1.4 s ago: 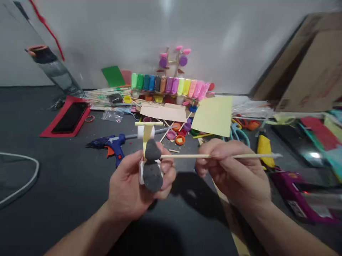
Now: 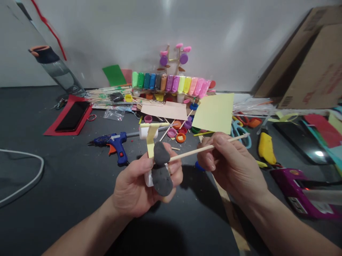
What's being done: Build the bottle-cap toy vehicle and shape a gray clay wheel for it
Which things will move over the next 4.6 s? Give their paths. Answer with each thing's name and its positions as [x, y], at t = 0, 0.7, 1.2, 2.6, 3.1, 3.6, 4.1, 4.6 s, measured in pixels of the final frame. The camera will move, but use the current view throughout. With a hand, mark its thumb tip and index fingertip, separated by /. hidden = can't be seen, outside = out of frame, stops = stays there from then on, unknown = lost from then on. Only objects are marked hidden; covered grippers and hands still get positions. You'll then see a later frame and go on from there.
yellow stick toy vehicle with white bottle-cap wheels: [151, 151] [152, 150] [148, 147] [160, 156] [164, 158] [163, 158] [158, 156] [160, 159]
long wooden skewer: [208, 148] [225, 143] [190, 156] stops
small gray clay piece: [161, 154] [159, 152] [157, 145] [176, 157] [183, 161] [184, 161] [178, 156] [184, 158]
left hand: [158, 155]/[171, 152] [160, 154]/[170, 151] [158, 148]/[166, 147] [175, 161]/[175, 154] [181, 165]/[184, 157] [181, 167]/[182, 158] [172, 161]/[175, 152] [179, 166]/[179, 155]
right hand: [212, 133]/[211, 159] [223, 129]/[225, 155] [196, 150]/[186, 152] [183, 169]/[180, 150] [182, 170]/[178, 156] [180, 172]/[180, 144] [184, 186]/[173, 169] [179, 174]/[176, 156]

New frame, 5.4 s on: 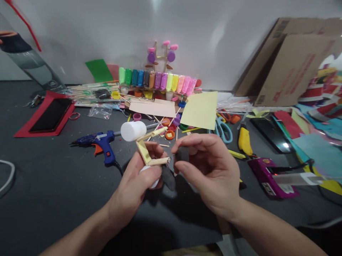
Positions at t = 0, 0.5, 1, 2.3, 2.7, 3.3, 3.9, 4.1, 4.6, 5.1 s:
yellow stick toy vehicle with white bottle-cap wheels: [145, 154] [111, 137] [118, 140] [139, 150] [139, 149] [139, 149] [141, 150] [141, 150] [142, 151] [144, 152]
small gray clay piece: [182, 156] [154, 185] [154, 185] hidden hidden hidden hidden hidden hidden hidden
left hand: [163, 161]/[161, 151] [135, 140]/[131, 132] [142, 144]/[136, 134] [153, 154]/[155, 144] [153, 153]/[154, 145] [154, 153]/[154, 145] [155, 153]/[155, 147] [154, 152]/[156, 144] [155, 153]/[158, 147] [158, 158]/[160, 149]
right hand: [174, 161]/[184, 145] [154, 166]/[155, 163] [153, 174]/[154, 174] [165, 171]/[169, 159] [165, 172]/[161, 163] [165, 174]/[163, 161] [167, 176]/[167, 162] [168, 175]/[163, 167] [168, 177]/[163, 170] [174, 171]/[179, 168]

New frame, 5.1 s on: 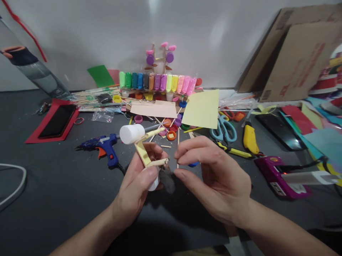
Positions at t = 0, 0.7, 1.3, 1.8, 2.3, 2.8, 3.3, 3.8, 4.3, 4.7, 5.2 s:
yellow stick toy vehicle with white bottle-cap wheels: [143, 154] [146, 157] [140, 153] [146, 153] [150, 156] [151, 155] [139, 155] [139, 166] [137, 168] [134, 172] [138, 172]
left hand: [157, 160]/[160, 151] [161, 168]/[164, 154] [150, 157]/[156, 147] [158, 162]/[163, 148] [163, 164]/[168, 153] [168, 171]/[168, 154] [159, 166]/[160, 151] [158, 165]/[165, 155] [164, 176]/[165, 157] [163, 171]/[162, 158] [163, 173]/[165, 158]
right hand: [173, 172]/[176, 170] [178, 156]/[177, 161] [178, 192]/[160, 156] [162, 200]/[160, 162] [166, 184]/[170, 165] [167, 190]/[170, 166] [165, 189]/[166, 160] [165, 182]/[168, 168] [168, 181]/[171, 169] [169, 178]/[172, 164] [174, 194]/[170, 163]

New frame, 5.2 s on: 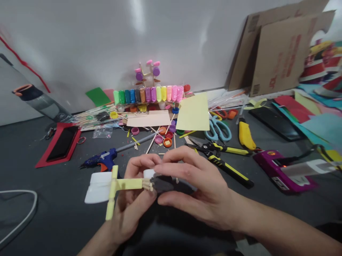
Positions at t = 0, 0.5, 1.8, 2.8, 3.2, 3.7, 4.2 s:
yellow stick toy vehicle with white bottle-cap wheels: [129, 184] [137, 176] [138, 173] [142, 174] [144, 166] stops
left hand: [152, 182]/[154, 168] [155, 184]/[159, 157] [159, 183]/[165, 150] [161, 191]/[168, 174] [146, 170]/[164, 177] [149, 173]/[167, 185] [133, 167]/[158, 191]
right hand: [160, 201]/[154, 173] [154, 207]/[157, 181] [154, 202]/[154, 185] [156, 211]/[157, 184] [160, 205]/[157, 181] [162, 220]/[157, 176] [173, 159]/[169, 146]

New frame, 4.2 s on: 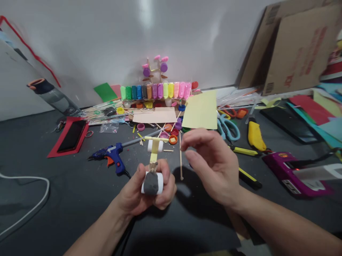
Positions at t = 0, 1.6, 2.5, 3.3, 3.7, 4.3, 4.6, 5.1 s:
yellow stick toy vehicle with white bottle-cap wheels: [153, 161] [172, 152] [173, 146] [172, 148] [171, 150] [170, 151] [172, 150] [177, 156]
left hand: [141, 160]/[165, 185] [152, 164]/[145, 148] [149, 161]/[143, 140] [147, 148]/[149, 151] [149, 152]/[152, 154] [152, 159]/[155, 153] [157, 162]/[158, 152] [168, 180]/[166, 165]
right hand: [180, 155]/[177, 141] [181, 143]/[176, 135] [184, 145]/[180, 134] [185, 151]/[179, 140] [182, 151]/[177, 142] [176, 140]/[171, 129] [179, 142]/[176, 132] [182, 139]/[178, 132]

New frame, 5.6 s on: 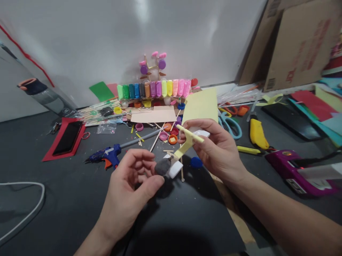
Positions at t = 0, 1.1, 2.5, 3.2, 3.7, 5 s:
yellow stick toy vehicle with white bottle-cap wheels: [181, 151] [180, 149] [173, 153] [173, 154] [172, 156] [175, 153]
left hand: [165, 170]/[155, 159] [149, 154]/[156, 173] [152, 165]/[158, 160] [150, 160]/[155, 164] [152, 158]/[151, 170] [157, 168]/[163, 156]
right hand: [191, 135]/[189, 124] [197, 140]/[197, 128] [179, 152]/[176, 130] [177, 155]/[175, 132] [175, 156]/[174, 134] [183, 152]/[179, 131]

